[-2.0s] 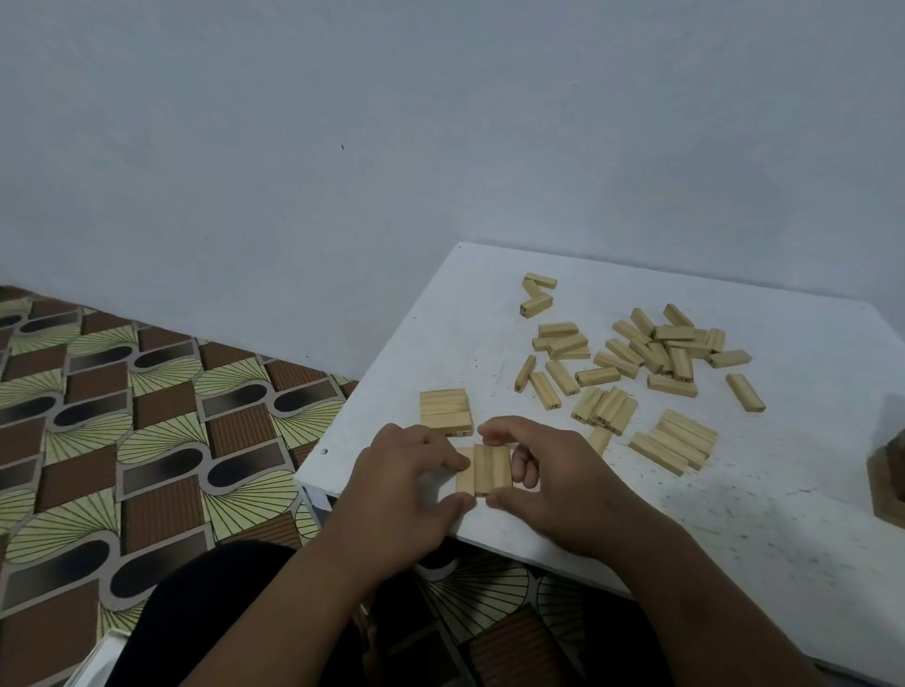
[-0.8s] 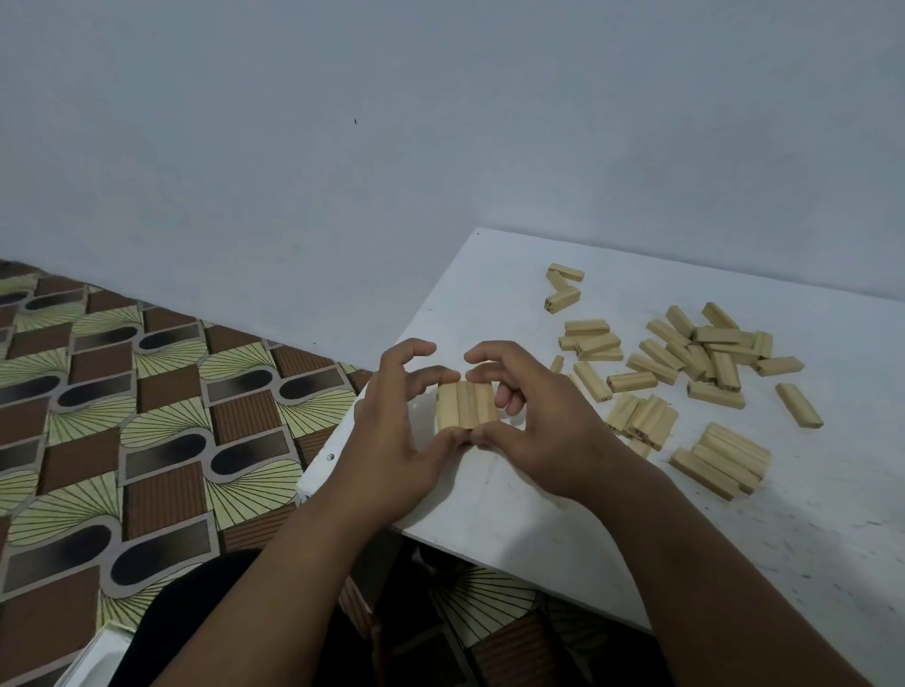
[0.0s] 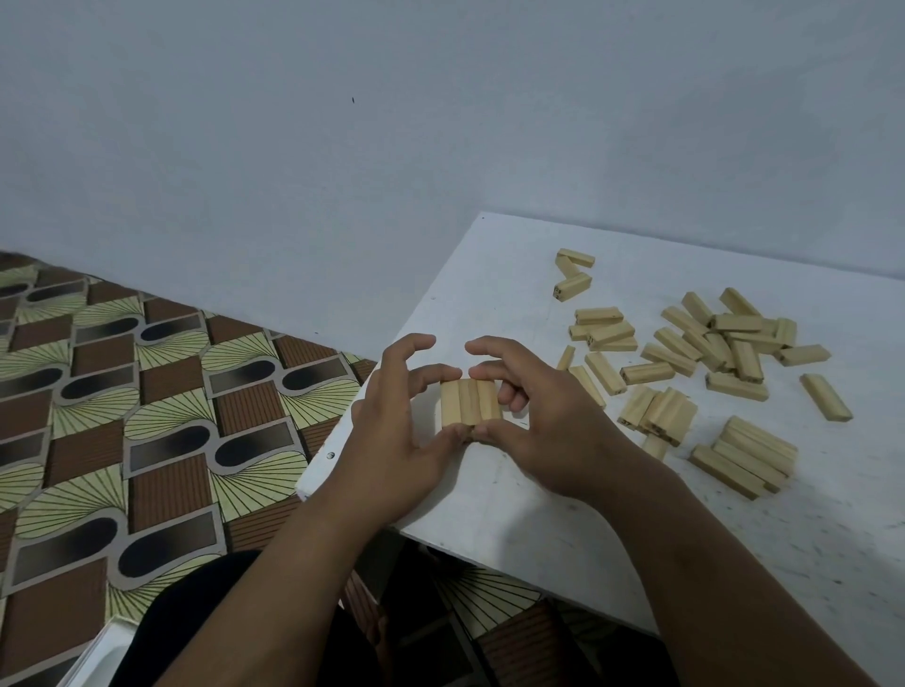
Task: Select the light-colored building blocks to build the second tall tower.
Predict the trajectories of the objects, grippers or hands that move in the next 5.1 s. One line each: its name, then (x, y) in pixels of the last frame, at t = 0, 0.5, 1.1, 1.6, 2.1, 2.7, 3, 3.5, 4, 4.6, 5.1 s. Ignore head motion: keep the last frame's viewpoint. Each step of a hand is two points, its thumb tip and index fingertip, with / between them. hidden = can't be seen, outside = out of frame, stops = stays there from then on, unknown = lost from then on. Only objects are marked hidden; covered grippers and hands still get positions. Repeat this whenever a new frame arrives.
row of three light wooden blocks: (593, 377) (593, 377) (593, 377) (604, 379) (588, 407) (525, 503) (518, 505) (518, 502) (516, 502) (514, 503) (509, 506)
left hand: (471, 425)/(434, 338) (474, 428)/(432, 339) (536, 390)/(541, 342) (569, 349)/(566, 350) (488, 420)/(498, 411) (498, 490)/(497, 487) (477, 509)/(495, 481) (478, 506)/(486, 485) (482, 508)/(494, 462) (490, 506)/(499, 454) (500, 521)/(485, 474)
right hand: (475, 427)/(468, 345) (476, 433)/(472, 345) (584, 389)/(601, 351) (594, 382)/(604, 358) (576, 418)/(585, 397) (512, 531)/(530, 490) (527, 542)/(531, 492) (529, 532)/(531, 498) (523, 534)/(526, 501) (512, 540)/(520, 509) (510, 553)/(518, 512)

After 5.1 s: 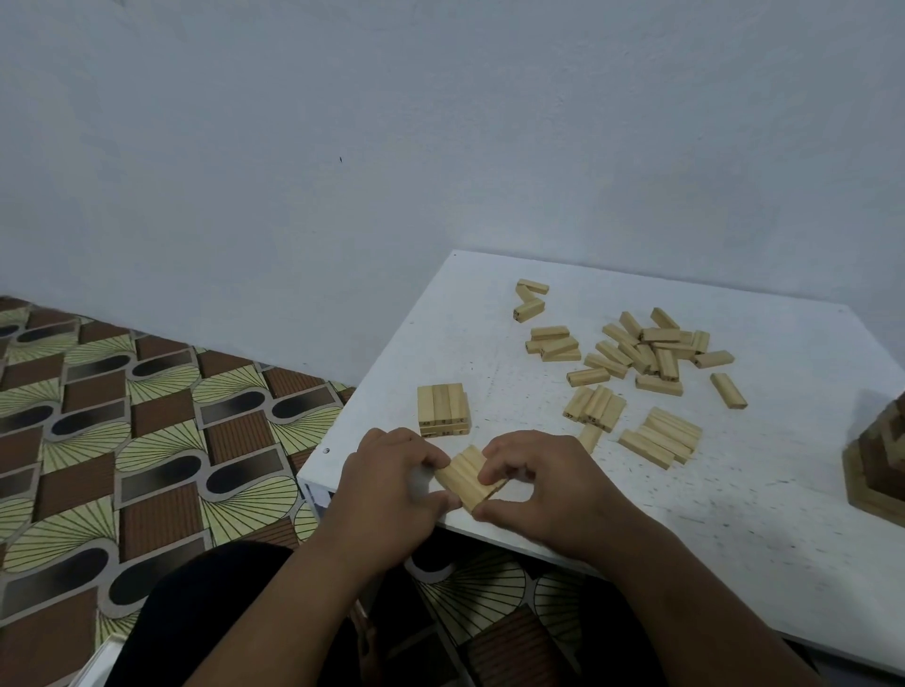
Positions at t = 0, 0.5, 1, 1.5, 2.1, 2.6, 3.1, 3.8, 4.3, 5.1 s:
row of three light wooden blocks: (471, 477) (470, 477) (469, 476) (476, 483) (461, 439) (439, 396) stops
left hand: (466, 494)/(453, 457) (465, 493)/(453, 458) (465, 497)/(452, 462) (454, 511)/(456, 443) (436, 469)/(407, 403) (421, 423)/(385, 377) (422, 421)/(389, 379) (427, 425)/(393, 376) (413, 419)/(384, 369) (604, 472)/(597, 449)
right hand: (472, 515)/(479, 483) (471, 515)/(477, 480) (465, 514)/(480, 473) (489, 515)/(480, 469) (490, 468)/(492, 423) (462, 417)/(469, 383) (463, 414)/(474, 381) (462, 419)/(472, 383) (468, 422)/(483, 383) (622, 414)/(623, 385)

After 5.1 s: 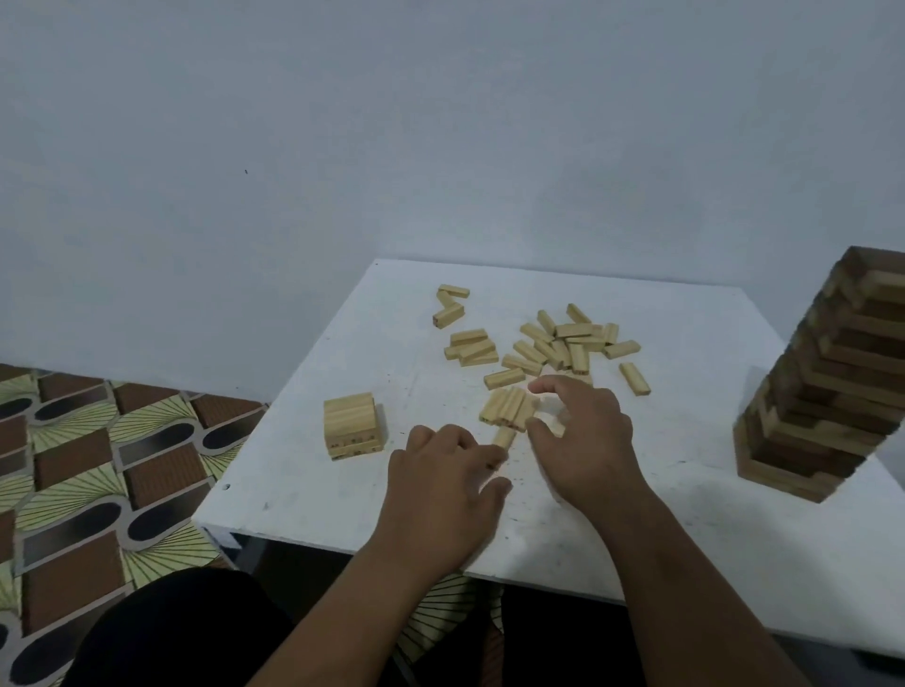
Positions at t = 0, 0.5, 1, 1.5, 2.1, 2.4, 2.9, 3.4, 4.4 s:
row of three light wooden blocks: (502, 409) (500, 410) (416, 472) (407, 485) (407, 483) (403, 487) (396, 480) (358, 438) (352, 409)
left hand: (511, 476)/(508, 452) (431, 474)/(426, 471) (395, 471)/(383, 485) (376, 496)/(393, 474) (393, 513)/(389, 492) (398, 519)/(384, 498) (395, 510)/(379, 460) (352, 472)/(322, 412) (342, 431)/(311, 370)
right hand: (530, 415)/(529, 385) (501, 424)/(505, 398) (405, 492)/(408, 453) (399, 509)/(401, 462) (403, 510)/(394, 466) (400, 515)/(390, 462) (400, 505)/(385, 457) (365, 462)/(346, 413) (355, 425)/(364, 379)

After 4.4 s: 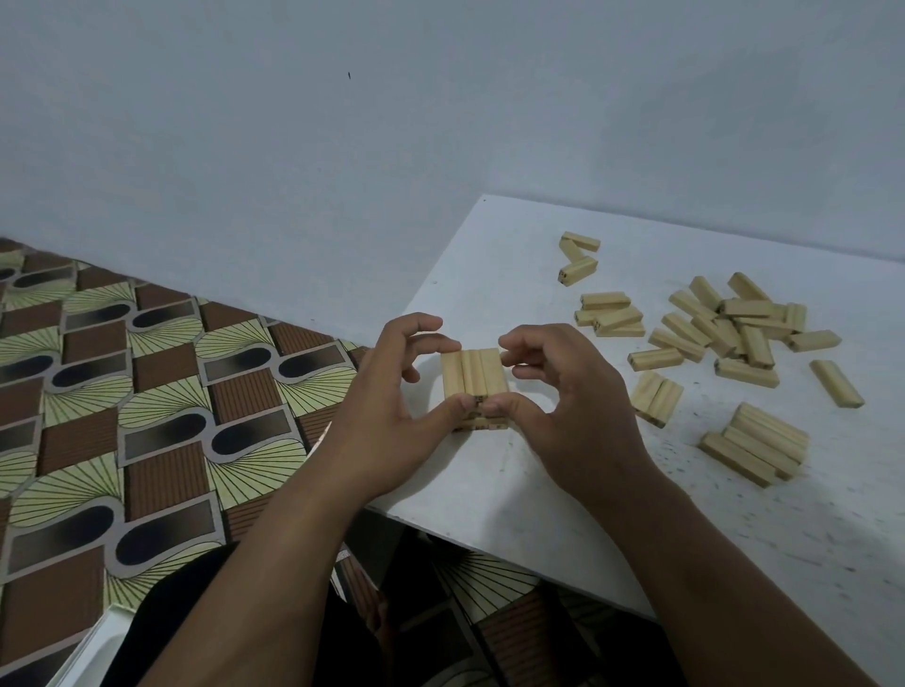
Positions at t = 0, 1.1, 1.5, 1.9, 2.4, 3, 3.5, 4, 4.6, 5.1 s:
row of three light wooden blocks: (658, 398) (658, 398) (658, 398) (664, 399) (600, 444) (580, 450) (558, 471) (556, 473) (554, 471) (543, 469)
left hand: (469, 401)/(440, 323) (485, 396)/(466, 333) (613, 420)/(632, 384) (694, 467)/(694, 422) (585, 476)/(611, 470) (588, 496)/(606, 467) (544, 501)/(559, 482) (546, 509)/(560, 482) (532, 499)/(551, 485) (518, 488)/(551, 481)
right hand: (483, 396)/(501, 341) (506, 400)/(526, 347) (647, 417)/(653, 377) (730, 465)/(735, 433) (634, 444)/(630, 439) (627, 450)/(614, 408) (567, 505)/(563, 436) (560, 513)/(568, 440) (564, 506)/(557, 460) (562, 505)/(561, 477)

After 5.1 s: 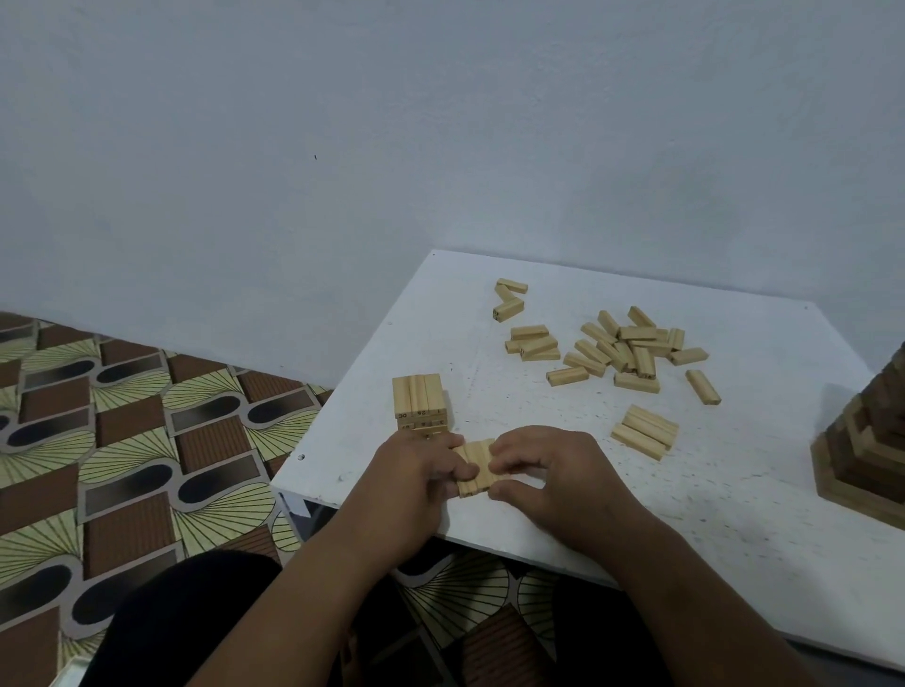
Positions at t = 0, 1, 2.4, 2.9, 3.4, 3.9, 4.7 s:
row of three light wooden blocks: (477, 466) (477, 475) (473, 477) (430, 394) (419, 386) stops
left hand: (454, 480)/(479, 471) (454, 491)/(461, 481) (453, 502)/(460, 493) (410, 424)/(367, 382) (397, 408)/(363, 374) (396, 410)/(363, 375) (403, 410)/(374, 358)
right hand: (490, 490)/(488, 468) (474, 503)/(481, 474) (488, 512)/(497, 436) (454, 419)/(480, 365) (440, 404)/(461, 360) (438, 399)/(457, 355) (437, 409)/(462, 359)

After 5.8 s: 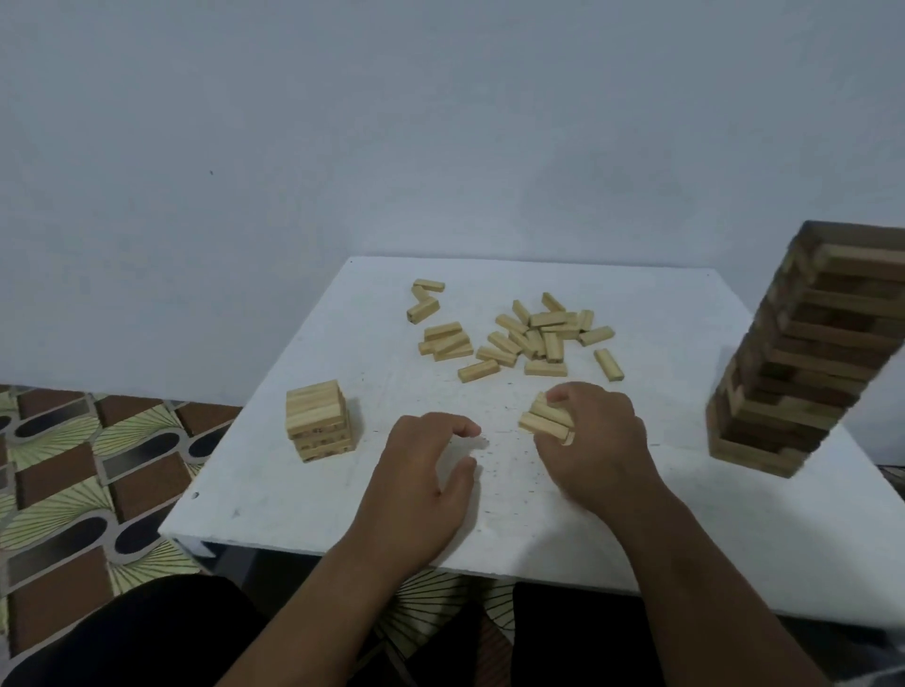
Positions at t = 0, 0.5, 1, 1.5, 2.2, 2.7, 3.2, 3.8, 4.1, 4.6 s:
row of three light wooden blocks: (550, 418) (432, 461) (376, 488) (376, 494) (366, 497) (321, 452) (302, 395) stops
left hand: (471, 460)/(482, 431) (415, 492)/(421, 462) (359, 513)/(366, 488) (341, 498)/(356, 487) (366, 529)/(361, 477) (326, 489)/(296, 421) (308, 425)/(267, 359) (306, 421)/(265, 357) stops
right hand: (538, 434)/(546, 397) (428, 484)/(424, 435) (371, 528)/(367, 456) (386, 515)/(387, 484) (373, 523)/(365, 494) (329, 483)/(329, 422) (314, 416)/(306, 360) (310, 421)/(303, 359) stops

